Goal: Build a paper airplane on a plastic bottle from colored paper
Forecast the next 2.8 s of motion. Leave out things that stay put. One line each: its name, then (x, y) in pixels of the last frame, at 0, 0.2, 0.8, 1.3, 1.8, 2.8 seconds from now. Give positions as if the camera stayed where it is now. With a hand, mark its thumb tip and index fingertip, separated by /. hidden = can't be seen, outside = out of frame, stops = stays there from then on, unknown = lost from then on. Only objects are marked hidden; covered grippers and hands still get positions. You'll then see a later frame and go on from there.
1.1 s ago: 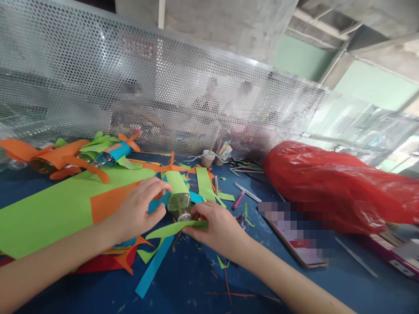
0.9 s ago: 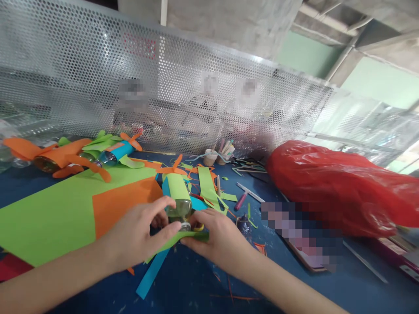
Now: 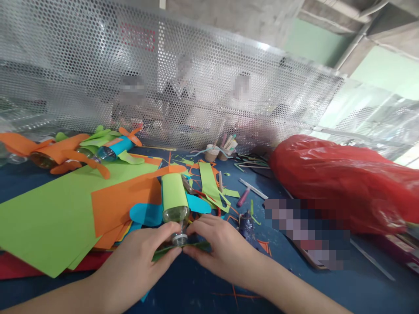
green paper propeller: (181, 247) (178, 248) (179, 248) (180, 248) (185, 249) (182, 235)
dark blue glue gun: (247, 230) (247, 230) (247, 230) (247, 230) (247, 230) (258, 251)
left hand: (176, 244)/(185, 234) (178, 245)/(184, 236) (179, 245)/(185, 235) (180, 245)/(186, 235) (180, 246)/(188, 237) (171, 234)/(179, 221)
right hand: (184, 249)/(186, 241) (184, 249)/(185, 241) (184, 248)/(187, 240) (185, 248)/(188, 241) (190, 252)/(190, 243) (242, 239)/(244, 229)

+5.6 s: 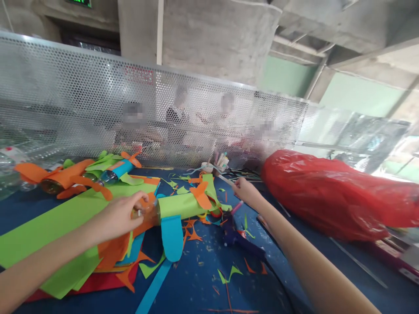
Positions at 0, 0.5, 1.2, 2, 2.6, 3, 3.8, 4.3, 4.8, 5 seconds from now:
plastic bottle airplane with green body and blue wings: (174, 207) (184, 219) (179, 217) (179, 227) stops
beige marker pen: (227, 181) (214, 212) (185, 285) (202, 276) (203, 273) (205, 266) (209, 240) (203, 254) (195, 251) (194, 252)
left hand: (142, 213)/(148, 204) (149, 224)/(159, 216) (148, 224)/(155, 210) (191, 285)/(198, 290) unknown
right hand: (228, 182)/(230, 178) (229, 193)/(223, 202) (188, 261)/(191, 267) (186, 271)/(196, 266) (190, 267)/(199, 268) (201, 242)/(209, 254) (214, 224)/(207, 239) (193, 241)/(195, 250) (185, 244)/(193, 250) (184, 245)/(192, 251)

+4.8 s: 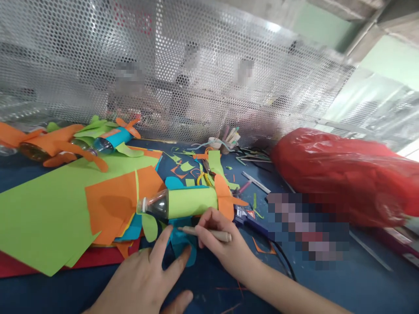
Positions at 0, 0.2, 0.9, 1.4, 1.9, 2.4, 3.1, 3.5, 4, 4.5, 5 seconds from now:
beige marker pen: (206, 233) (204, 233) (204, 232) (211, 231) (211, 244) (207, 249) (205, 236) (204, 237) (212, 240) (213, 243) (200, 238)
left hand: (179, 282)/(189, 248) (178, 284)/(184, 248) (178, 286)/(184, 249) (178, 289)/(183, 250) (180, 290)/(177, 252) (181, 291)/(179, 257) stops
right hand: (194, 225)/(202, 231) (193, 225)/(202, 232) (192, 226)/(202, 234) (200, 223)/(209, 231) (198, 235)/(208, 243) (194, 241)/(204, 250) (192, 232)/(199, 238) (191, 233)/(198, 237) (201, 232)/(211, 239) (203, 236)/(210, 241) (187, 235)/(194, 239)

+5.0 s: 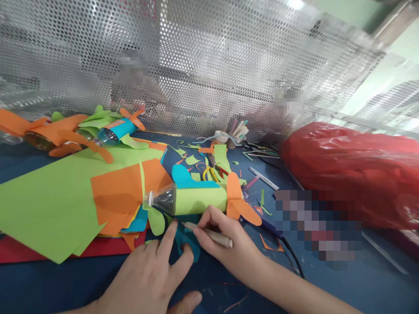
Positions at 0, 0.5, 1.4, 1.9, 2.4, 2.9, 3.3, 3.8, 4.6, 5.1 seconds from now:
beige marker pen: (208, 233) (217, 230) (215, 231) (215, 231) (216, 232) (216, 231) (216, 231) (216, 230) (215, 232) (211, 232)
right hand: (195, 230)/(201, 234) (206, 221)/(212, 229) (203, 223)/(209, 230) (202, 224)/(211, 232) (203, 223)/(211, 232) (204, 223)/(211, 231) (204, 222)/(211, 231) (204, 222)/(212, 230) (202, 225)/(210, 231) (199, 225)/(207, 232)

